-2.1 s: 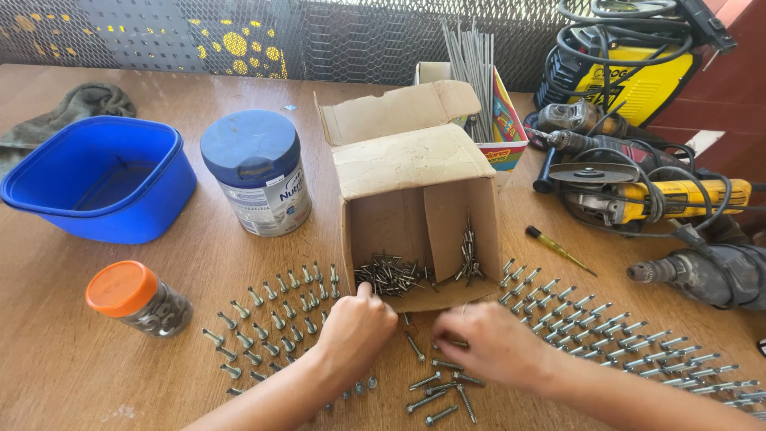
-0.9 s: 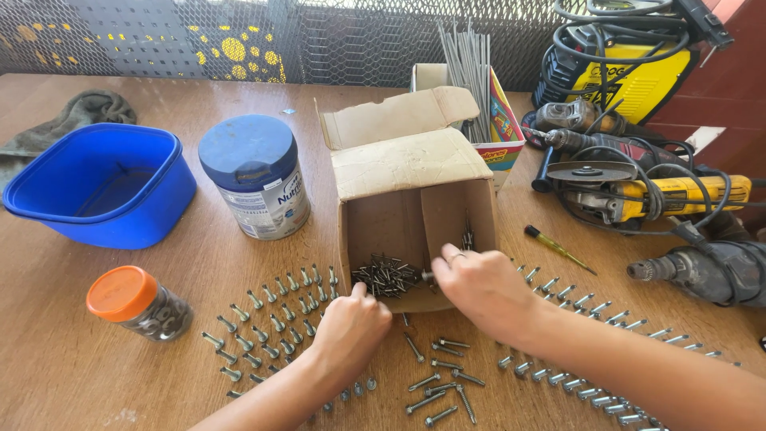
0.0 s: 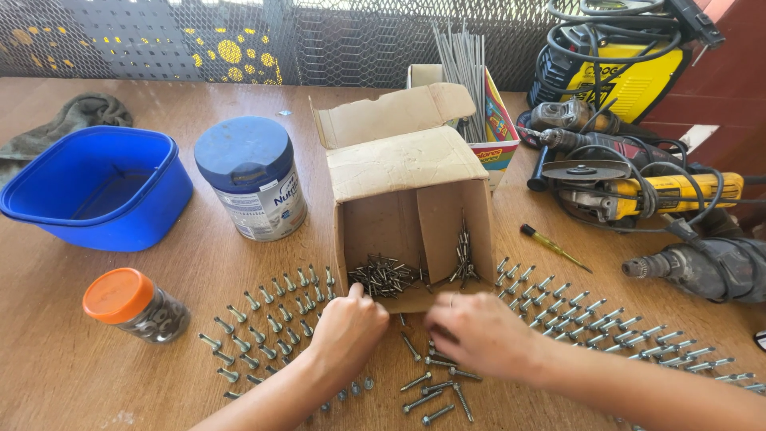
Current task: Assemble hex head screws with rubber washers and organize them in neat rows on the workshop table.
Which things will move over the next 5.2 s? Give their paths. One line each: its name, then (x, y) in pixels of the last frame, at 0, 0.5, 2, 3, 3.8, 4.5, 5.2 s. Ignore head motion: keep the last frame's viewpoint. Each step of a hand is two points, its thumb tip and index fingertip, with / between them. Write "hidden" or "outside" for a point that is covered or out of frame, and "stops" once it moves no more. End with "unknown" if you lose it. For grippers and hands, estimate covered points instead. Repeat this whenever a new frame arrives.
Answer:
right hand: (433, 333)/(433, 330) (396, 258)/(402, 266) (435, 362)/(442, 360) (403, 271)/(393, 280) (392, 275)/(397, 279) (386, 277)/(388, 285) (389, 235)/(386, 236)

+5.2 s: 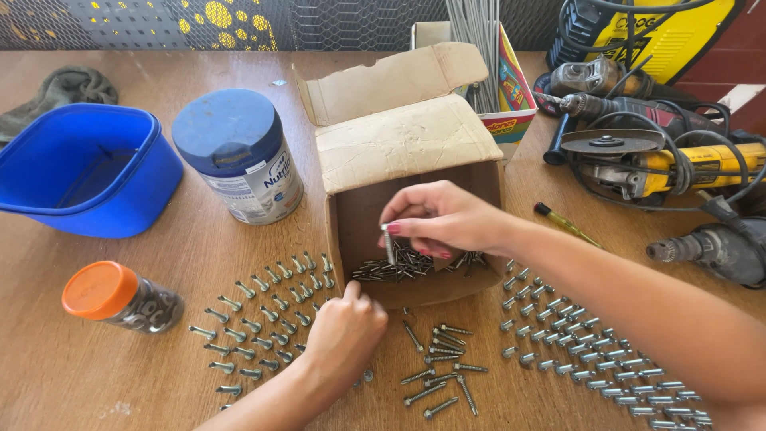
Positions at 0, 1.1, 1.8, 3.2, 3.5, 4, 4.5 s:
open cardboard box: (413, 201) (413, 202) (408, 200) (395, 171) (396, 165) (397, 154) (397, 154)
left hand: (357, 319)/(361, 325) (358, 320)/(364, 326) (352, 321)/(359, 329) (346, 261)/(352, 265) (339, 246)/(348, 252) (437, 312)/(449, 293) (452, 328)/(464, 312)
right hand: (389, 229)/(386, 229) (420, 261)/(409, 246) (394, 243)/(368, 225) (635, 310)/(617, 281) (578, 322)/(565, 296) (491, 321)/(478, 306) (483, 318)/(476, 308)

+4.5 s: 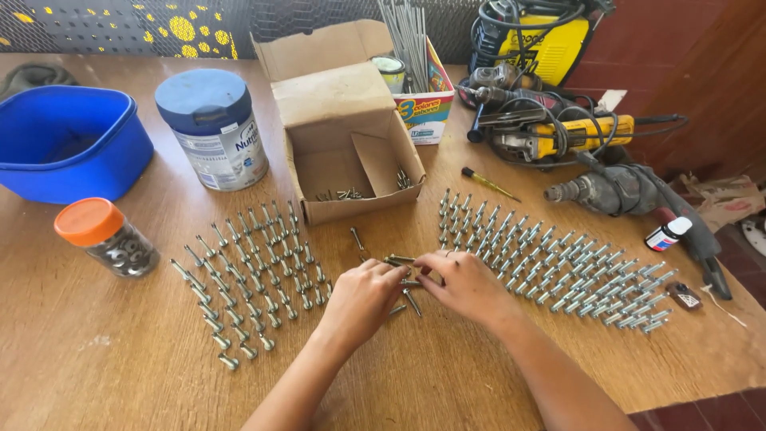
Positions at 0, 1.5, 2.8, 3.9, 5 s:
hex head screw: (401, 260) (396, 270) (454, 212) (431, 195) (427, 198)
left hand: (397, 287)/(406, 273) (394, 279)/(397, 267) (416, 311)/(415, 315) (414, 312)/(427, 298) (407, 282)/(385, 239)
right hand: (421, 275)/(416, 269) (419, 269)/(412, 259) (464, 214)/(459, 210) (432, 190)/(429, 185) (410, 272)/(403, 264)

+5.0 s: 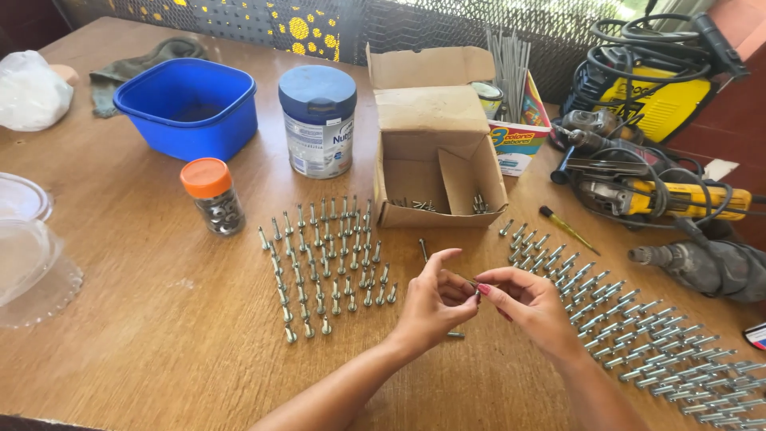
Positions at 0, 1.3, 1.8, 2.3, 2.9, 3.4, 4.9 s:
hex head screw: (476, 291) (481, 276) (538, 239) (520, 233) stops
left hand: (479, 301)/(464, 254) (479, 285)/(473, 280) (466, 288)/(470, 273) (431, 284)/(443, 289) (424, 287)/(434, 284) (431, 293)/(437, 295) (473, 278)/(471, 266)
right hand: (482, 292)/(476, 282) (498, 272)/(492, 268) (560, 242)/(558, 236) (515, 231)/(509, 230) (516, 232)/(514, 227) (532, 245)/(524, 241) (497, 289)/(491, 274)

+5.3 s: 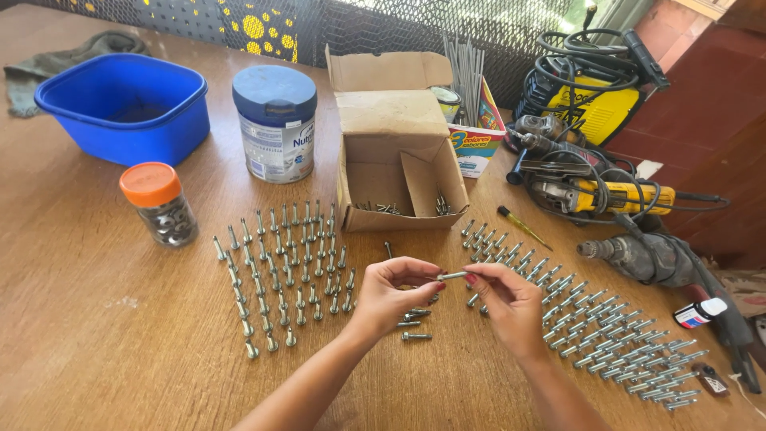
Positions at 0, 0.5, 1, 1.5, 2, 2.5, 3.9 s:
hex head screw: (451, 275) (475, 251) (471, 247) hidden hidden hidden hidden
left hand: (444, 288)/(440, 273) (398, 303)/(405, 297) (391, 303)/(397, 303) (391, 306)/(398, 309) (388, 327)/(410, 300) (441, 325)/(457, 299) (508, 404)/(522, 399)
right hand: (470, 281)/(465, 268) (483, 248)/(478, 247) (471, 247)/(469, 246) (480, 245)/(478, 239) (464, 278)/(458, 269) (463, 285)/(458, 275) (380, 315)/(381, 305)

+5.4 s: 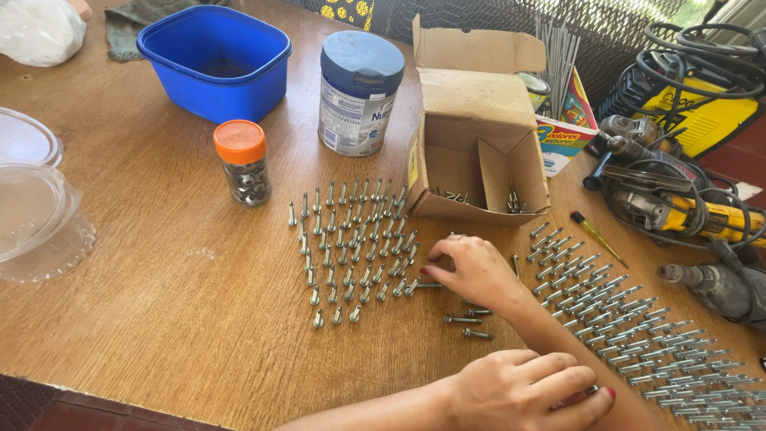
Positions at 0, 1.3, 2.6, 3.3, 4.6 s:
hex head screw: (426, 285) (421, 277) (407, 264) stops
left hand: (593, 396)/(605, 397) (571, 369)/(595, 355) (512, 295)/(525, 287) (487, 300)/(506, 281) (506, 294)/(511, 278)
right hand: (425, 269)/(431, 262) (422, 279)/(422, 270) (568, 252)/(566, 244) (526, 261)/(525, 255) (497, 282)/(493, 279)

